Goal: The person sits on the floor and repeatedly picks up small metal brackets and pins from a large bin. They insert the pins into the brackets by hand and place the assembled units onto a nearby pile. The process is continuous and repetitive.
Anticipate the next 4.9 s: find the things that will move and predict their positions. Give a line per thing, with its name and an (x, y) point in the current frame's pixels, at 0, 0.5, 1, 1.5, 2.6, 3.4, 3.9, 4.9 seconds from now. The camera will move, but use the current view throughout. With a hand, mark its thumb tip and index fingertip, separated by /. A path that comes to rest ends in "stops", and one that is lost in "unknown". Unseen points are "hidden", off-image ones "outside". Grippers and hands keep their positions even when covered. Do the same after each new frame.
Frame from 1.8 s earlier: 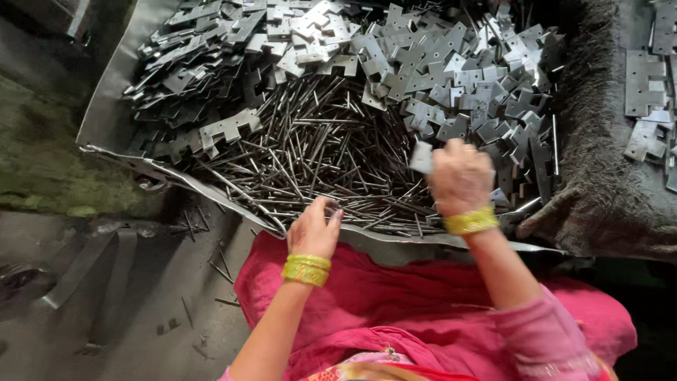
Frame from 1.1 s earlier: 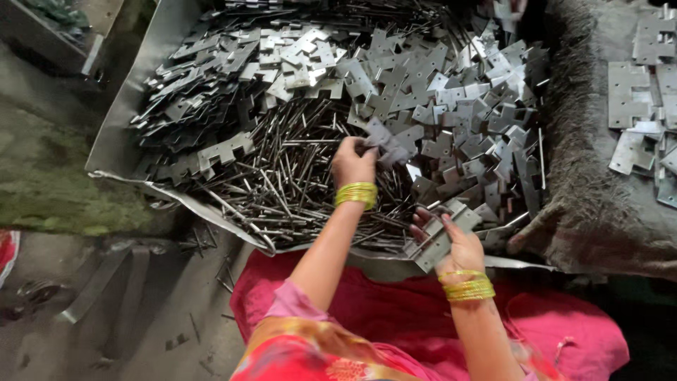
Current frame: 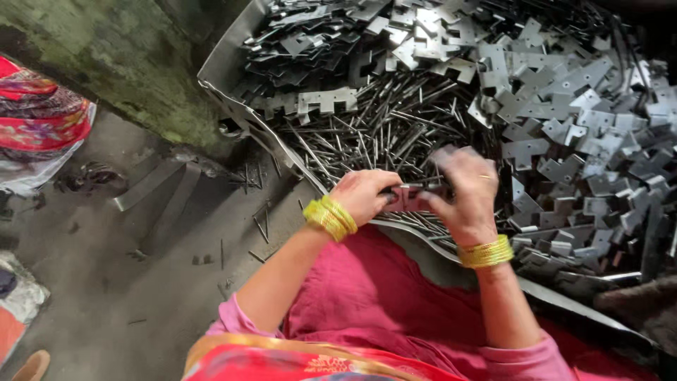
notched steel hinge leaf: (410, 198) (509, 222) outside hidden hidden hidden hidden hidden
notched steel hinge leaf: (408, 196) (512, 217) outside hidden hidden hidden hidden hidden
notched steel hinge leaf: hidden hidden (447, 167) (470, 181) (506, 147) (512, 201) (476, 199) hidden
notched steel hinge leaf: hidden hidden hidden outside (613, 188) (505, 220) (479, 206) hidden
left hand: (393, 199)/(399, 186) (339, 105)/(339, 98) (440, 182)/(434, 169) (475, 177)/(466, 150) (510, 158)/(501, 141) (486, 222)/(500, 210) (450, 219)/(454, 210) (458, 166)/(462, 157)
right hand: (423, 190)/(442, 164) (517, 235)/(524, 230) outside outside (627, 201)/(631, 194) (527, 207)/(493, 192) (473, 203)/(492, 183) outside

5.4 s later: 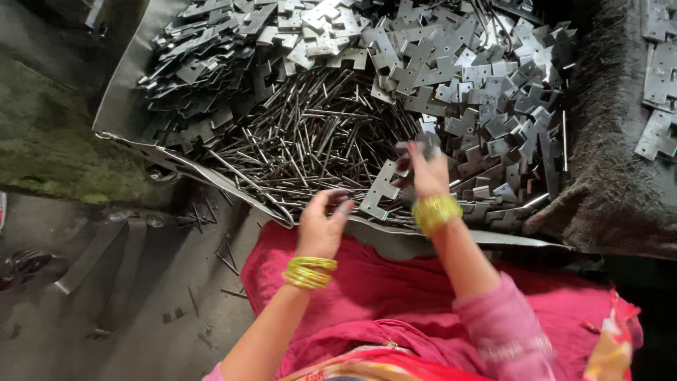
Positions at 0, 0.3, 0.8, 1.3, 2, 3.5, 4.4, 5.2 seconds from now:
steel hinge leaf with pin: (423, 146) (397, 135) (600, 232) (461, 238) (402, 206) (403, 198) (311, 165) (307, 162)
notched steel hinge leaf: hidden hidden hidden (397, 145) (356, 154) (350, 162) stops
steel hinge leaf with pin: hidden hidden hidden hidden hidden hidden (433, 151) (403, 179)
left hand: (353, 206)/(350, 196) (336, 199)/(333, 192) (421, 180)/(419, 170) (389, 157)/(385, 152) (347, 165)/(332, 157) (393, 213)/(387, 200) (304, 175)/(294, 163) (308, 173)/(288, 152)
right hand: (407, 148)/(400, 152) (400, 136)/(401, 136) (622, 211)/(603, 202) (470, 223)/(462, 214) (403, 196)/(399, 185) (396, 193)/(389, 182) (431, 167)/(432, 151) (405, 184)/(409, 186)

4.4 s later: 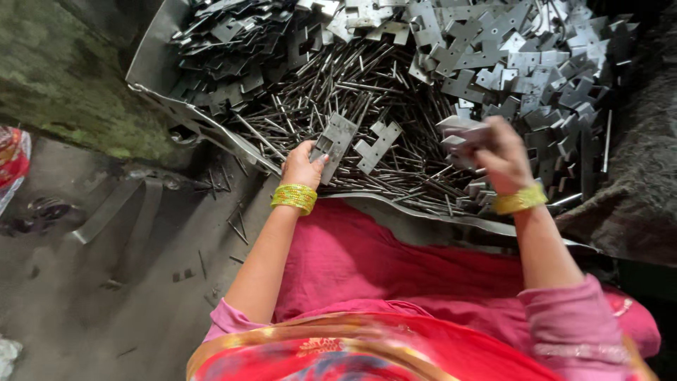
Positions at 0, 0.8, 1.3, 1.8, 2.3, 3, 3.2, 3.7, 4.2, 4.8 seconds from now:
notched steel hinge leaf: (378, 146) (378, 146) (391, 138) (412, 126) (446, 176) (420, 179) (373, 152) (320, 133) (336, 148) (336, 148)
steel hinge leaf with pin: (463, 138) (427, 166) (533, 177) (440, 192) (437, 194) (424, 185) (378, 155) (326, 136) (342, 155) (342, 155)
left hand: (326, 155)/(317, 142) (332, 153)/(314, 130) (371, 148)/(365, 145) (394, 146)/(390, 148) (419, 196)/(421, 181) (409, 193)/(409, 181) (362, 175)/(357, 160) (317, 154)/(304, 138) (318, 135)/(303, 120) (284, 51)/(282, 53)
right hand: (462, 153)/(463, 137) (428, 171)/(433, 174) (510, 162)/(520, 155) (450, 174)/(443, 164) (427, 178)/(427, 170) (415, 182)/(416, 165) (415, 175)/(425, 155) (415, 178)/(423, 161) (404, 177)/(419, 157) (398, 180)/(417, 157)

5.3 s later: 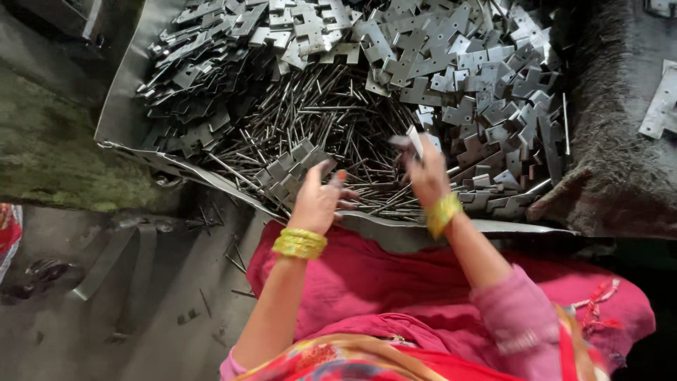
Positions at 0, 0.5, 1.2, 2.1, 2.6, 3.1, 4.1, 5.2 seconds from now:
steel hinge leaf with pin: (410, 143) (425, 154) (529, 230) (466, 234) (467, 223) (461, 218) (470, 223) (470, 237)
notched steel hinge leaf: hidden hidden (418, 131) (450, 126) stops
notched steel hinge leaf: hidden hidden hidden (407, 190) (416, 187) (446, 205) (468, 217) (468, 233)
left hand: (347, 175)/(340, 164) (367, 181)/(371, 176) (415, 133)/(410, 112) (392, 188)/(394, 180) (401, 189)/(398, 183) (425, 205)/(424, 189) (447, 256)/(459, 207) (451, 234)/(471, 222)
right hand: (405, 164)/(390, 147) (415, 152)/(417, 151) (555, 202)/(527, 196) (487, 205)/(469, 202) (489, 198)/(473, 190) (483, 197)/(472, 185) (493, 197)/(465, 190) (478, 252)/(481, 223)

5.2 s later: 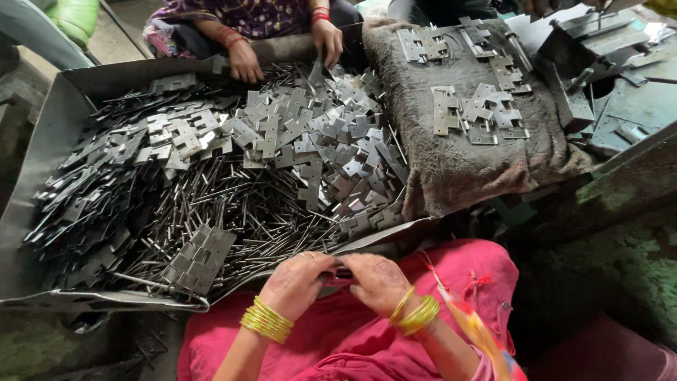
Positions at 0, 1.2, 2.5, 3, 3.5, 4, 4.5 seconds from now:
steel hinge leaf with pin: (338, 274) (420, 174) hidden hidden hidden hidden hidden
notched steel hinge leaf: (336, 272) (417, 169) hidden hidden hidden hidden hidden
assembled steel hinge: (444, 110) (444, 110) (454, 117) (441, 103) (461, 88) (443, 90) (443, 90)
left hand: (319, 279)/(330, 263) (307, 257)/(304, 254) (313, 265)/(310, 258) stops
right hand: (355, 284)/(345, 259) (425, 180)/(425, 166) (450, 116)/(483, 107) (451, 112)/(456, 97) (455, 94)/(472, 74) (499, 89)/(512, 86) (480, 121)/(523, 95)

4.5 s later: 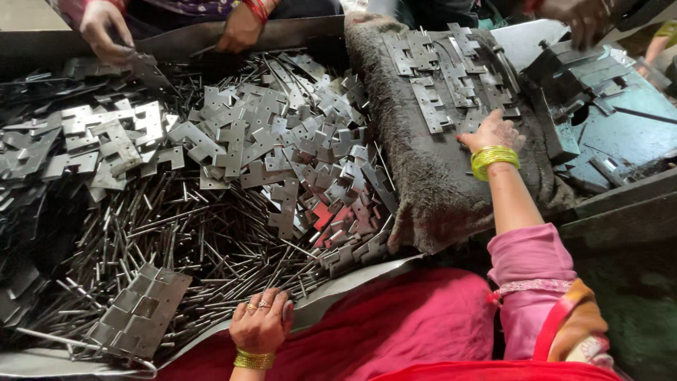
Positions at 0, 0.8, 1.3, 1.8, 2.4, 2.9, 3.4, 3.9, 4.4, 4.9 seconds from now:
notched steel hinge leaf: (145, 311) (145, 311) (145, 311) (145, 311) (145, 311) (145, 311) (145, 311) (145, 311) (126, 319) (139, 324)
steel hinge leaf with pin: (158, 315) (158, 315) (158, 315) (158, 315) (158, 315) (158, 315) (158, 315) (158, 315) (135, 322) (146, 326)
assembled steel hinge: (473, 127) (470, 133) (465, 142) (465, 142) (465, 142) (465, 142) hidden hidden hidden hidden
left hand: (287, 299)/(283, 291) (288, 297)/(283, 292) (287, 298)/(282, 291) (286, 298)/(283, 291) (286, 292)/(282, 287) (285, 294)/(280, 292) (272, 302)/(265, 301) (98, 353)/(74, 347) outside outside
right hand: (458, 138)/(499, 115) (458, 156)/(489, 135) (483, 126)/(473, 112) (480, 124)/(476, 108) (456, 158)/(493, 140) (315, 275)/(319, 244) (301, 271)/(305, 253) (276, 277)/(275, 259) (130, 319)/(85, 318) (137, 312)/(117, 311)

